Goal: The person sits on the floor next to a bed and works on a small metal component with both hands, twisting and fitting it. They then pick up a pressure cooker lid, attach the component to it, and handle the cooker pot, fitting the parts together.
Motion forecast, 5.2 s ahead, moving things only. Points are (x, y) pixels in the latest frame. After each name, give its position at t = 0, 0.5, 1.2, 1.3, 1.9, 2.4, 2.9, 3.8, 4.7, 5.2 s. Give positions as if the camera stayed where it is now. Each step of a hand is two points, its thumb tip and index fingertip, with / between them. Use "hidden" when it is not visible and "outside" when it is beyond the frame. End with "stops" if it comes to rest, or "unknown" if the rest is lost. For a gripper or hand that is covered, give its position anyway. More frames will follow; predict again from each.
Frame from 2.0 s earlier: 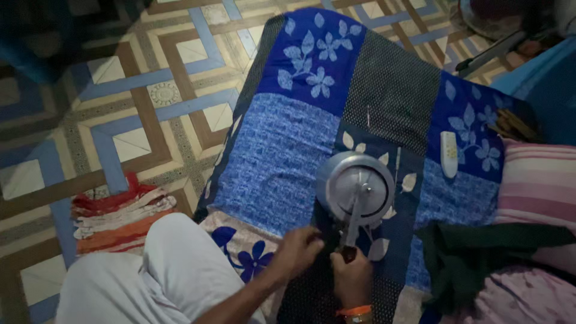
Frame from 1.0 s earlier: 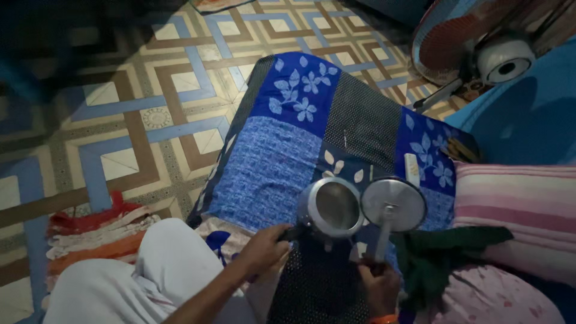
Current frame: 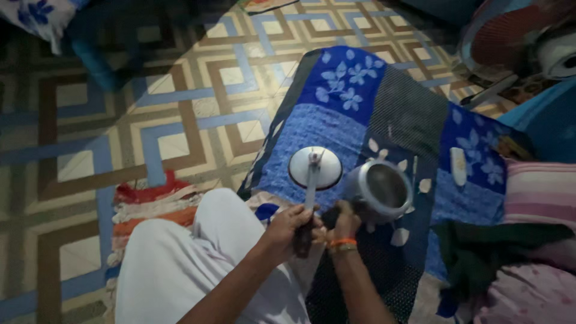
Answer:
pressure cooker lid with black handle: (315, 169) (327, 177) (351, 178) (356, 182) (355, 182) (339, 180) (329, 179) stops
aluminium pressure cooker pot: (378, 192) (436, 232) stops
left hand: (308, 209)/(316, 208) (318, 229)/(329, 217) (324, 230)/(329, 227) (315, 228)/(314, 218) (316, 235)/(318, 226) (319, 243)/(326, 234) (326, 244)/(324, 233) (329, 242)/(330, 234) (329, 235)/(327, 232) (331, 245)/(327, 241)
right hand: (341, 198)/(338, 205) (408, 244)/(401, 245) (349, 220)/(341, 214) (353, 225)/(349, 214) (335, 245)/(334, 232) (328, 243)/(333, 229) (329, 247)/(333, 229) (327, 238)/(325, 229) (327, 237)/(324, 229) (326, 242)/(329, 228)

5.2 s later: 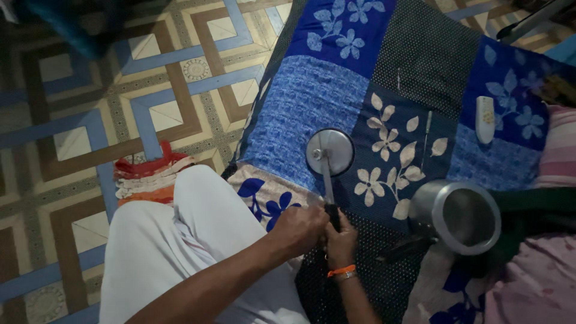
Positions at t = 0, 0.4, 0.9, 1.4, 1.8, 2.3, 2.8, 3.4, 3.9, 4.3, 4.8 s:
pressure cooker lid with black handle: (329, 154) (329, 154) (329, 155) (323, 154) (315, 155) (300, 159) (302, 157) (334, 153) (340, 161) (336, 158) (333, 160)
left hand: (324, 227)/(320, 222) (318, 218)/(310, 204) (318, 213)/(310, 225) (309, 213)/(306, 223) (307, 221)/(298, 219) (299, 219)/(300, 211) (299, 219)/(295, 221) (313, 216)/(310, 215) (318, 227)/(315, 220) (317, 225)/(312, 221) (313, 217)/(314, 217)
right hand: (324, 221)/(329, 206) (321, 220)/(324, 208) (318, 220)/(328, 211) (314, 221)/(326, 211) (319, 220)/(325, 212) (316, 226)/(340, 211) (319, 225)/(349, 211) (338, 223)/(329, 212) (338, 221)/(328, 215) (336, 220)/(327, 213) (334, 219)/(323, 213)

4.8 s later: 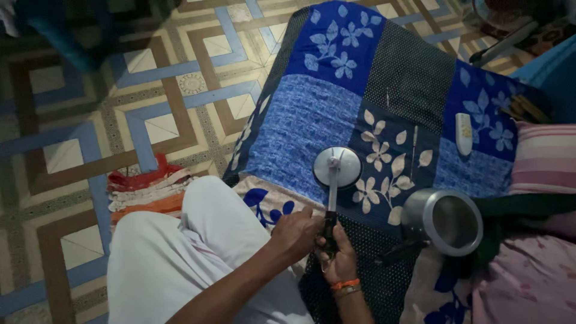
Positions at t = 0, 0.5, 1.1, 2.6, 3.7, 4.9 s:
pressure cooker lid with black handle: (337, 169) (336, 167) (339, 157) (338, 157) (333, 153) (336, 159)
left hand: (322, 224)/(321, 224) (316, 222)/(318, 220) (318, 208)/(322, 203) (313, 228)/(309, 227) (304, 229)/(305, 221) (301, 239)/(301, 236)
right hand: (339, 226)/(328, 220) (339, 222)/(326, 217) (343, 213)/(331, 206) (336, 214)/(326, 206) (324, 213)/(320, 205) (327, 212)/(321, 204)

